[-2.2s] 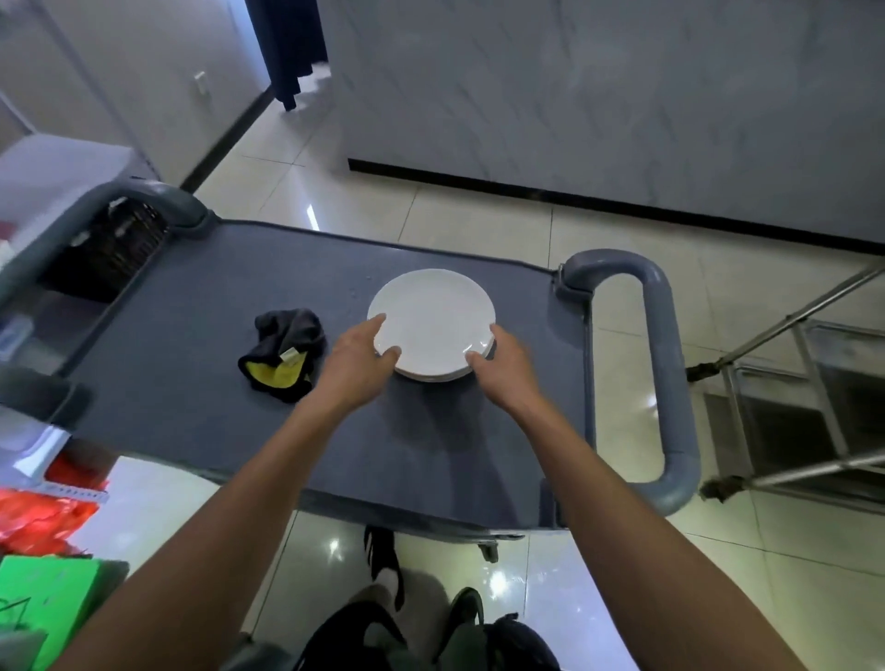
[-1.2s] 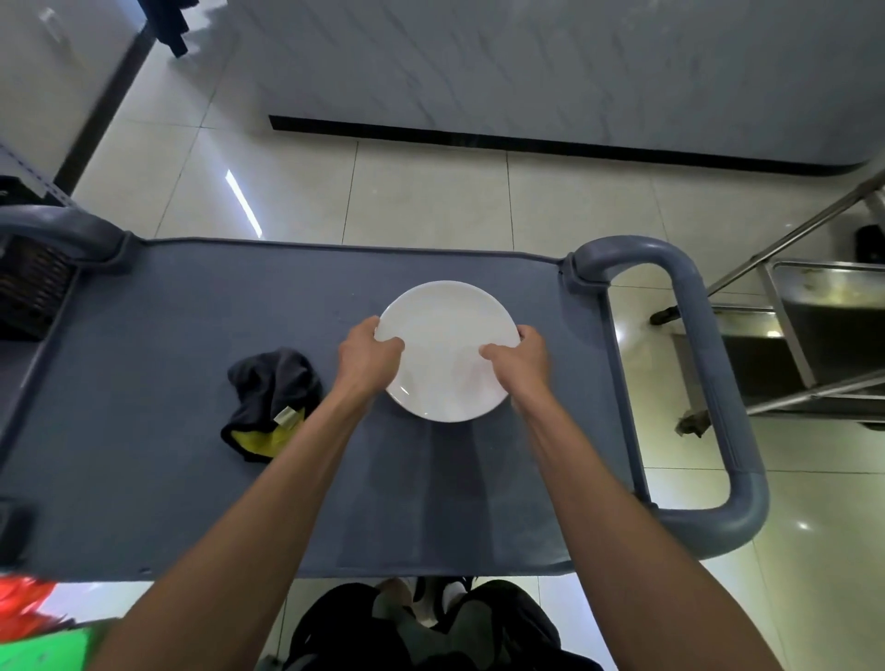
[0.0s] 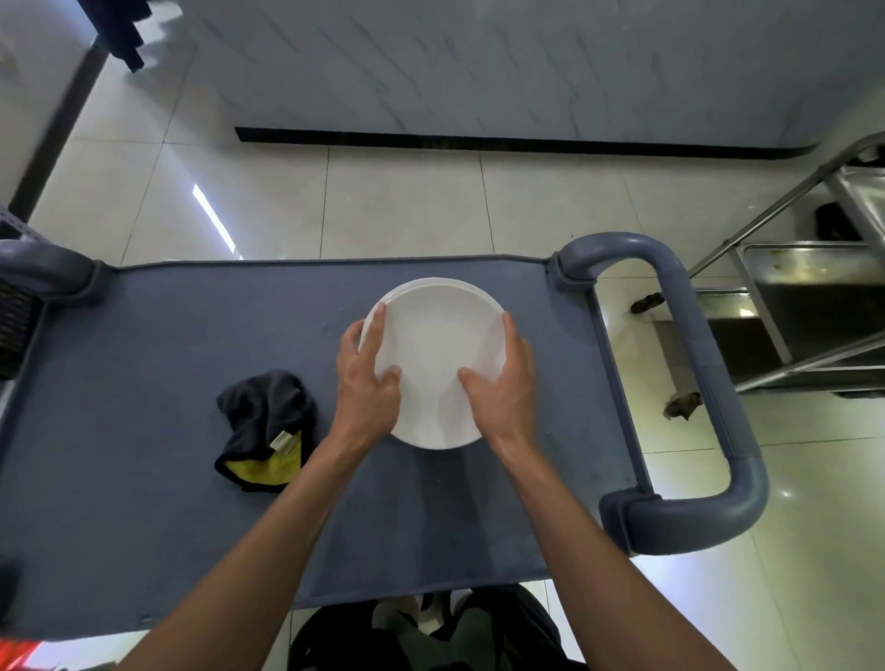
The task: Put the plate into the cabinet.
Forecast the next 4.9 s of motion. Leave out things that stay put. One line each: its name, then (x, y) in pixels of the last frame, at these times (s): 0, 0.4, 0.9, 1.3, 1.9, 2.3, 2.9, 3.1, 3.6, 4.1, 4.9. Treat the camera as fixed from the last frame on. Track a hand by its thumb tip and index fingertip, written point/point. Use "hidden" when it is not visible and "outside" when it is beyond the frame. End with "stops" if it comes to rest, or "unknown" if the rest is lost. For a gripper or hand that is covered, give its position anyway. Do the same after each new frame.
stack of white plates: (436, 362) (487, 356) (708, 412) outside outside outside hidden hidden hidden hidden hidden
left hand: (389, 374)/(378, 305) (435, 355)/(438, 284) (649, 390)/(673, 304) outside outside outside unknown
right hand: (465, 371)/(509, 315) (516, 367)/(580, 319) (739, 434)/(873, 408) outside outside unknown

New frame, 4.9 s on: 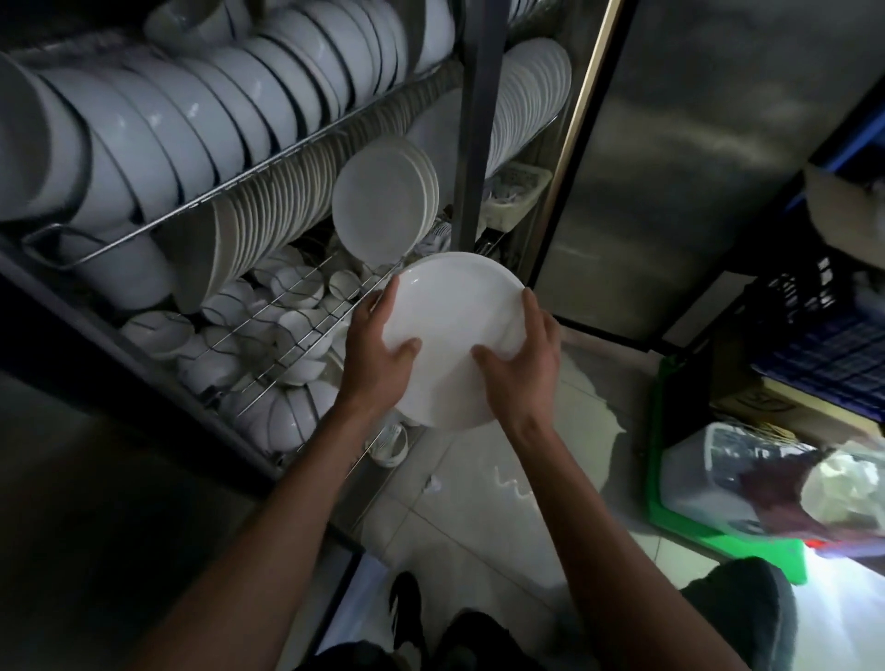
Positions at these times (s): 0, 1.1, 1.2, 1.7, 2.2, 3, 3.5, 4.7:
stack of white plates: (455, 340) (369, 235) (364, 233) (362, 232) (362, 234) (358, 235) (352, 238) (355, 220)
left hand: (412, 343)/(393, 276) (341, 233)/(314, 183) (339, 232)/(311, 185) (336, 230)/(307, 186) (337, 233)/(311, 190) (334, 238)/(304, 193) (334, 246)/(303, 202) (375, 238)/(348, 216)
right hand: (480, 348)/(529, 290) (407, 233)/(419, 179) (403, 234)/(414, 179) (397, 233)/(415, 175) (394, 233)/(407, 186) (385, 218)/(400, 180) stops

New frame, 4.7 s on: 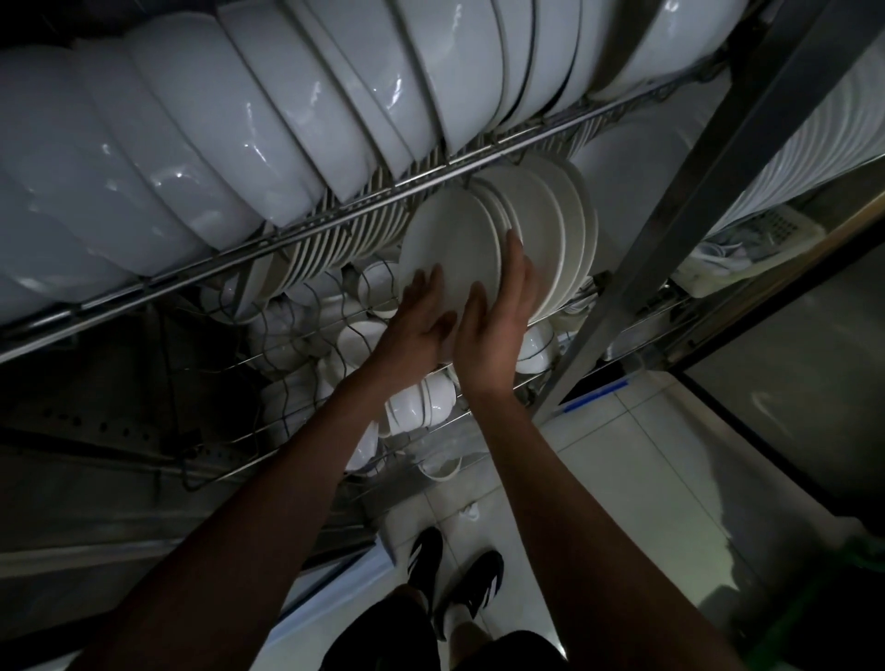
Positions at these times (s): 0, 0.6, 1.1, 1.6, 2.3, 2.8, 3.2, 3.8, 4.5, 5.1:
left hand: (459, 308)/(442, 258) (448, 327)/(430, 277) (441, 336)/(432, 298) (480, 313)/(482, 272) (495, 411)/(514, 362) outside unknown
right hand: (487, 290)/(521, 237) (495, 311)/(529, 248) (481, 306)/(512, 257) (520, 306)/(530, 266) (545, 437)/(547, 391) outside unknown

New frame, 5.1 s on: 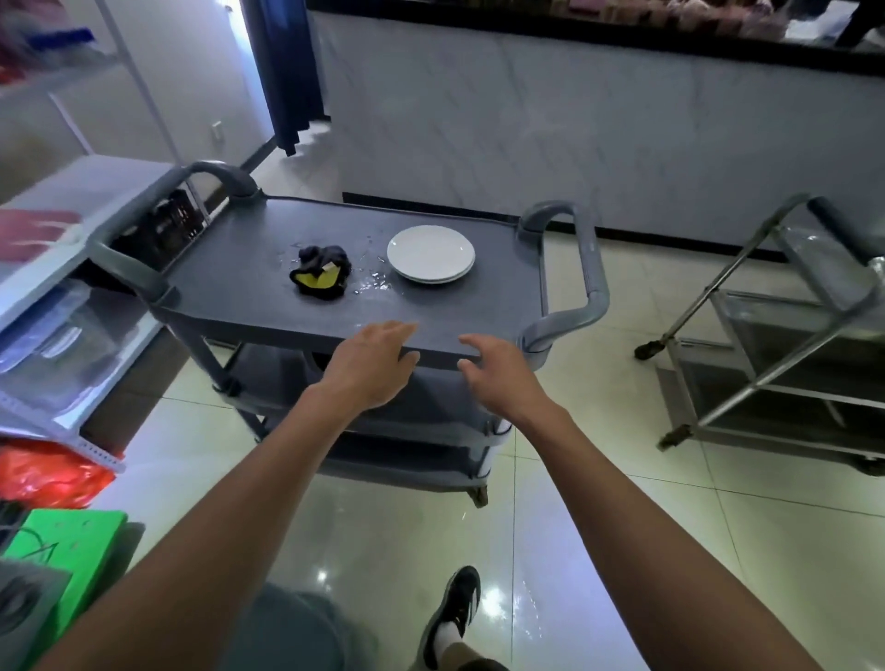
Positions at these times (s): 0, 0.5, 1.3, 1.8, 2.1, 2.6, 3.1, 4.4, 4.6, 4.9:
stack of white plates: (430, 255) (430, 255) (431, 249) (431, 254) (430, 255) (430, 252) (458, 227) (824, 453) outside outside
left hand: (416, 349)/(416, 317) (439, 283)/(438, 261) (411, 244)/(407, 234) (413, 242)/(408, 234) (414, 241)/(411, 230) (414, 249)/(417, 229) (442, 225)/(448, 200) (793, 430)/(836, 396) (879, 522)/outside outside
right hand: (463, 362)/(463, 340) (471, 293)/(471, 271) (459, 261)/(471, 250) (451, 261)/(460, 247) (445, 258)/(462, 245) (449, 257)/(467, 240) (475, 233)/(503, 212) (860, 501)/outside outside outside

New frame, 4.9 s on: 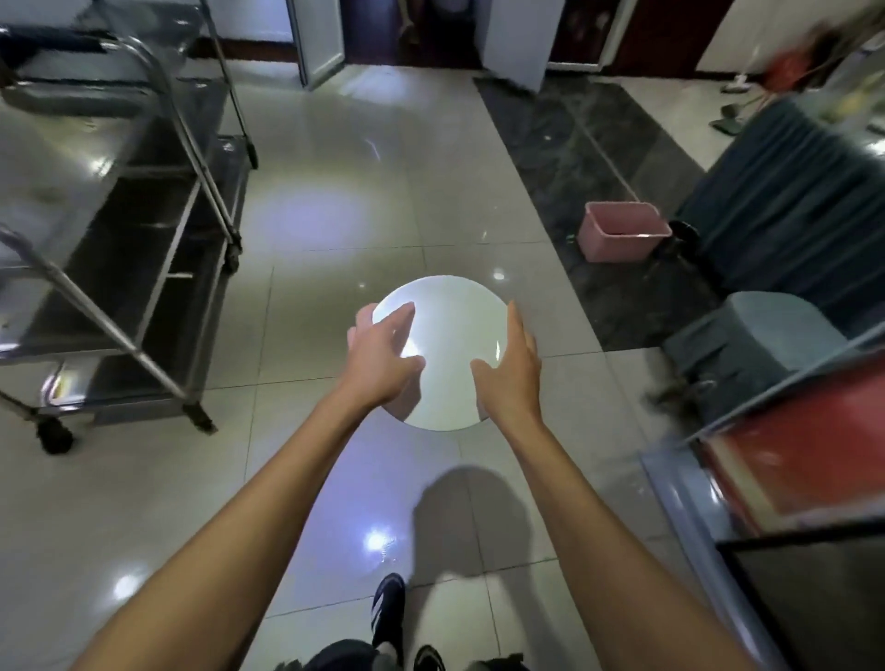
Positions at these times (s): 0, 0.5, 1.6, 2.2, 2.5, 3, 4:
stack of white plates: (442, 351) (614, 371) outside outside outside outside hidden
left hand: (416, 357)/(412, 307) (597, 366)/(603, 319) outside outside outside outside unknown
right hand: (487, 363)/(515, 304) (641, 387)/(697, 364) outside outside outside unknown

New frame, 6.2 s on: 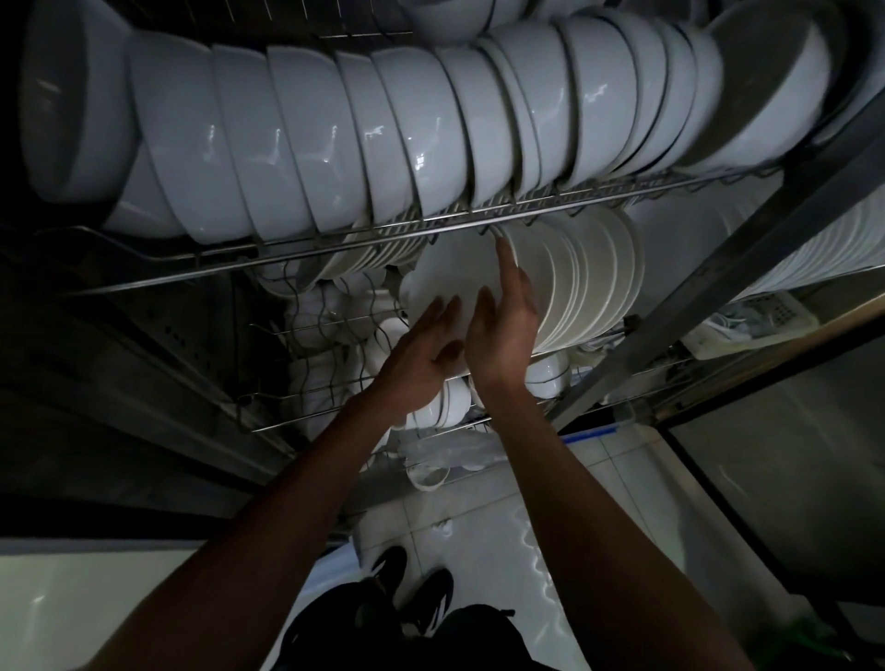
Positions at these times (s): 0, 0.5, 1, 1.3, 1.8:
left hand: (466, 345)/(460, 300) (460, 347)/(455, 299) (449, 349)/(443, 307) (440, 351)/(437, 312) (450, 354)/(452, 325)
right hand: (494, 293)/(510, 237) (489, 302)/(505, 243) (489, 318)/(505, 258) (481, 323)/(505, 266) (489, 328)/(501, 285)

